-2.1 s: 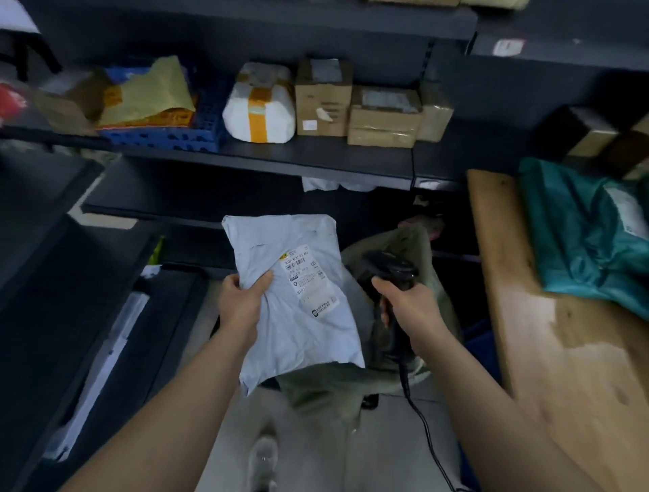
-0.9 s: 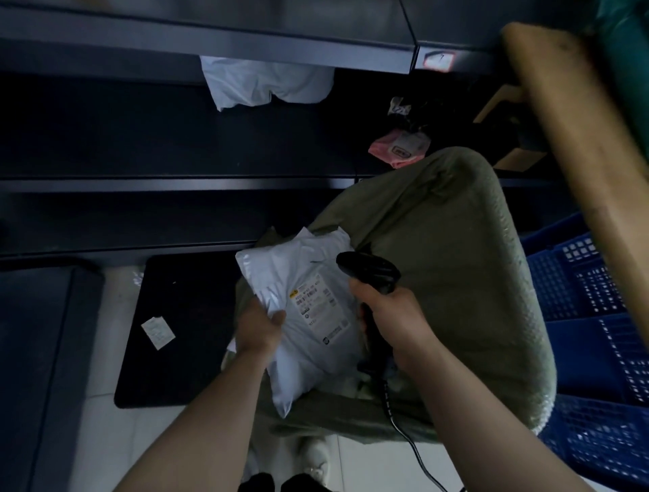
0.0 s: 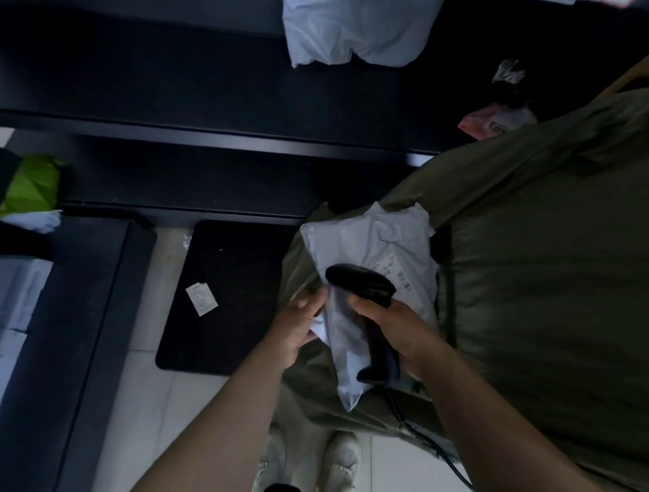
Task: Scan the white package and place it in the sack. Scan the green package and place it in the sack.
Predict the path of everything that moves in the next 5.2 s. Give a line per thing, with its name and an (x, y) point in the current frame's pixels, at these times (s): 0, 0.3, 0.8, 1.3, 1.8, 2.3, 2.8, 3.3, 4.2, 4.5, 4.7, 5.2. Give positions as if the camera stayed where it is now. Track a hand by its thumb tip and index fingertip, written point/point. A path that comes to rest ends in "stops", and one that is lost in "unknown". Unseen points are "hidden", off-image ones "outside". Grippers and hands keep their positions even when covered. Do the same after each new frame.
black corded barcode scanner: (370, 309) (357, 308) (354, 304) (362, 308) (374, 312) (404, 326) (482, 301) outside hidden hidden hidden hidden
olive green woven sack: (487, 299) (487, 299) (487, 299) (487, 299) (487, 299) (493, 302) (491, 293) (457, 331) (577, 300) stops
left hand: (325, 286)/(334, 299) (315, 296)/(323, 309) (302, 309)/(302, 315) (321, 351)/(340, 359) (315, 346)/(335, 351) (303, 302)/(316, 307) (312, 261)/(317, 265) (337, 307)/(309, 279) unknown
right hand: (346, 296)/(343, 304) (333, 298)/(333, 305) (330, 297)/(334, 303) (342, 299)/(340, 306) (351, 308)/(350, 310) (379, 314)/(375, 322) (446, 286)/(449, 305) outside unknown

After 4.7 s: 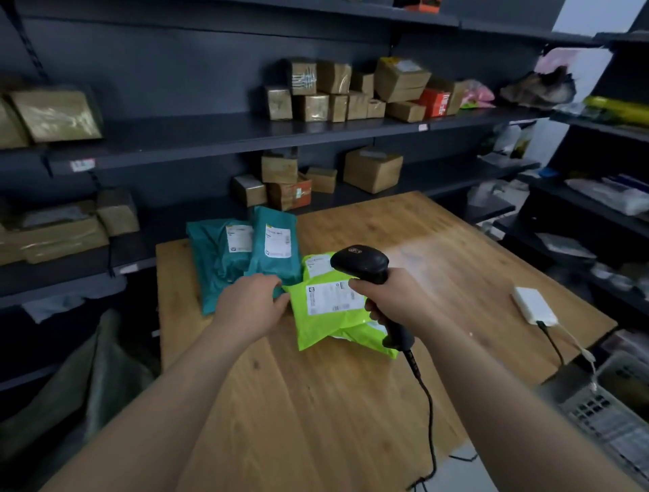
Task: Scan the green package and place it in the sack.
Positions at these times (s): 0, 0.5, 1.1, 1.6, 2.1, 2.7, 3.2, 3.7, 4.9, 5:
black corded barcode scanner: (373, 285) (343, 230) (337, 227) (324, 235) (338, 241) (341, 240) (325, 247) (162, 332) (57, 379) (59, 386)
long teal-green mailer package: (276, 248) (275, 252) (248, 224) (256, 271) (253, 280) (250, 283) (237, 293) (41, 439) (59, 411) (67, 421)
left hand: (288, 289)/(280, 283) (266, 244)/(250, 245) (246, 234)/(234, 231) (261, 286)/(252, 291) (264, 294)/(249, 298) (256, 299)/(242, 299) (234, 308)/(217, 308) (1, 461)/outside (40, 427)/(28, 432) (52, 441)/(44, 439)
right hand: (351, 282)/(362, 292) (325, 227)/(333, 237) (320, 222)/(324, 231) (305, 237)/(321, 248) (317, 244)/(336, 252) (318, 243)/(339, 252) (303, 253)/(327, 262) (133, 342)/(162, 354) (42, 378)/(41, 386) (45, 386)/(44, 394)

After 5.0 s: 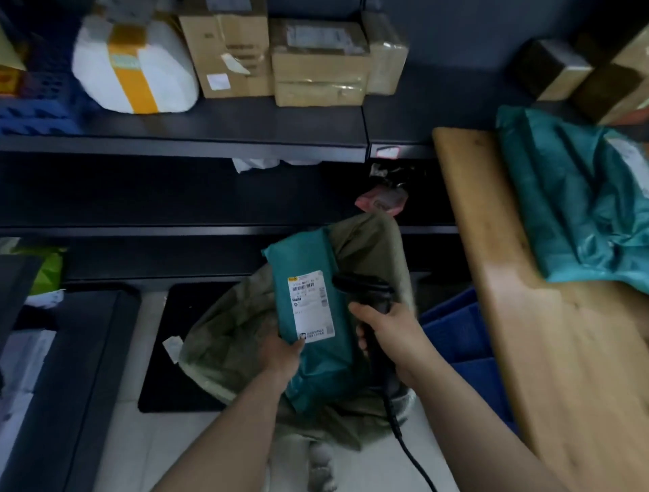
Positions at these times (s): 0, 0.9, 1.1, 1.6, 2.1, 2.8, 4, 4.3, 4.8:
black corded barcode scanner: (372, 317) (342, 338) (347, 348) outside outside outside outside outside outside
long teal-green mailer package: (311, 319) (306, 341) (314, 350) stops
small teal-green mailer package: (624, 178) (624, 178) (624, 178) (624, 178) (624, 178) (619, 191) outside outside (612, 298)
left hand: (305, 339)/(292, 330) (290, 352)/(280, 344) (279, 346)/(275, 338) (515, 409)/(496, 358) outside outside outside outside outside
right hand: (350, 305)/(356, 320) (324, 326)/(329, 343) (325, 335)/(332, 351) outside outside outside outside outside outside

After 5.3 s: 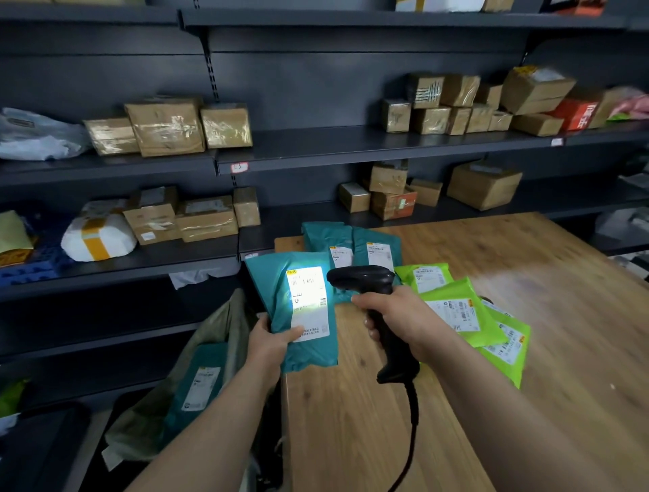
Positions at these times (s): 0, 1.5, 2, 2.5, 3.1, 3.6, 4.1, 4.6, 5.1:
black corded barcode scanner: (377, 306) (136, 393) (196, 361) (202, 362) (178, 454) outside (497, 327) (447, 260) (444, 270)
small teal-green mailer package: (301, 307) (99, 403) (198, 377) (198, 388) hidden hidden hidden hidden hidden
long teal-green mailer package: (378, 255) (378, 255) (378, 255) (378, 255) (378, 255) (378, 255) (378, 255) (378, 255) (364, 277)
left hand: (305, 331)/(290, 316) (74, 418)/(67, 409) (183, 380)/(181, 377) (188, 394)/(188, 390) (151, 392)/(168, 372) (307, 437)/(315, 409) (377, 318)/(371, 303) (361, 280)/(347, 279) (343, 294)/(343, 289)
right hand: (351, 300)/(364, 312) (122, 382)/(121, 397) (186, 352)/(187, 362) (194, 355)/(192, 367) (170, 438)/(160, 466) outside (471, 316)/(482, 335) (431, 255)/(439, 266) (428, 266)/(435, 274)

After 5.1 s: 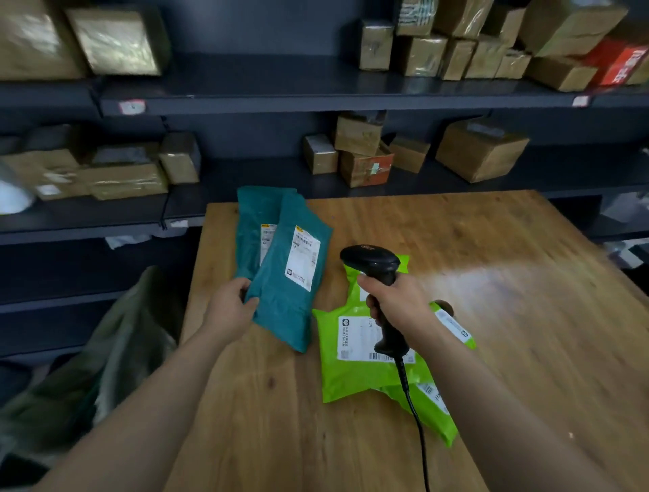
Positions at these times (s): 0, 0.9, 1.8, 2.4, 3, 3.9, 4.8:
black corded barcode scanner: (378, 287) (375, 358) (361, 379) (378, 395) (292, 401) outside (82, 345)
long teal-green mailer package: (292, 272) (291, 387) (266, 354) (260, 366) (212, 403) outside (113, 366)
left hand: (253, 299)/(255, 291) (297, 388)/(285, 376) (260, 367)/(257, 364) (256, 375)/(250, 373) (190, 411)/(185, 401) outside (94, 388)/(101, 381)
right hand: (358, 278)/(366, 292) (350, 350)/(360, 366) (326, 376)/(350, 397) (344, 399)/(362, 413) (256, 395)/(277, 418) outside (74, 340)/(70, 351)

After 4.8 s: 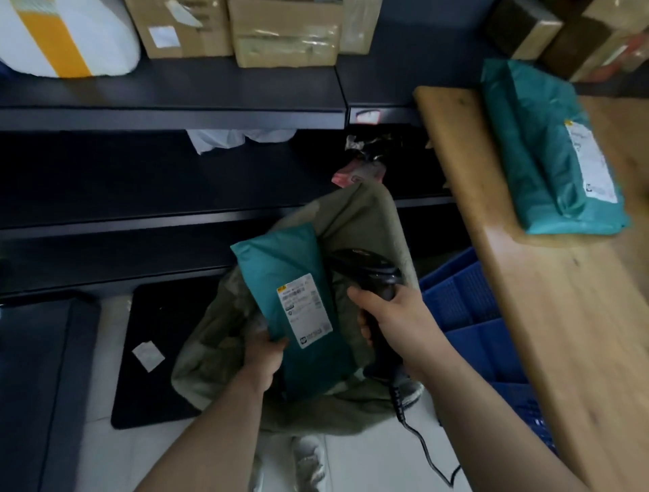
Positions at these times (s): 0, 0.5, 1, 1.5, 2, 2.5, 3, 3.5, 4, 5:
black corded barcode scanner: (374, 298) (409, 352) outside outside outside outside outside outside outside outside
long teal-green mailer package: (298, 311) (285, 291) (285, 291) (285, 291) (285, 291) (285, 291) (285, 291) (285, 291) (285, 291) hidden
teal-green mailer package: (563, 154) (563, 154) (563, 154) (563, 154) (563, 154) (570, 169) (638, 286) outside outside outside
left hand: (290, 338)/(285, 329) (278, 325)/(280, 330) outside/(648, 387) outside outside/(647, 183) (590, 185)/(559, 179) outside/(634, 302) outside outside outside
right hand: (350, 288)/(360, 307) (375, 331)/(391, 371) outside outside outside outside outside outside outside outside

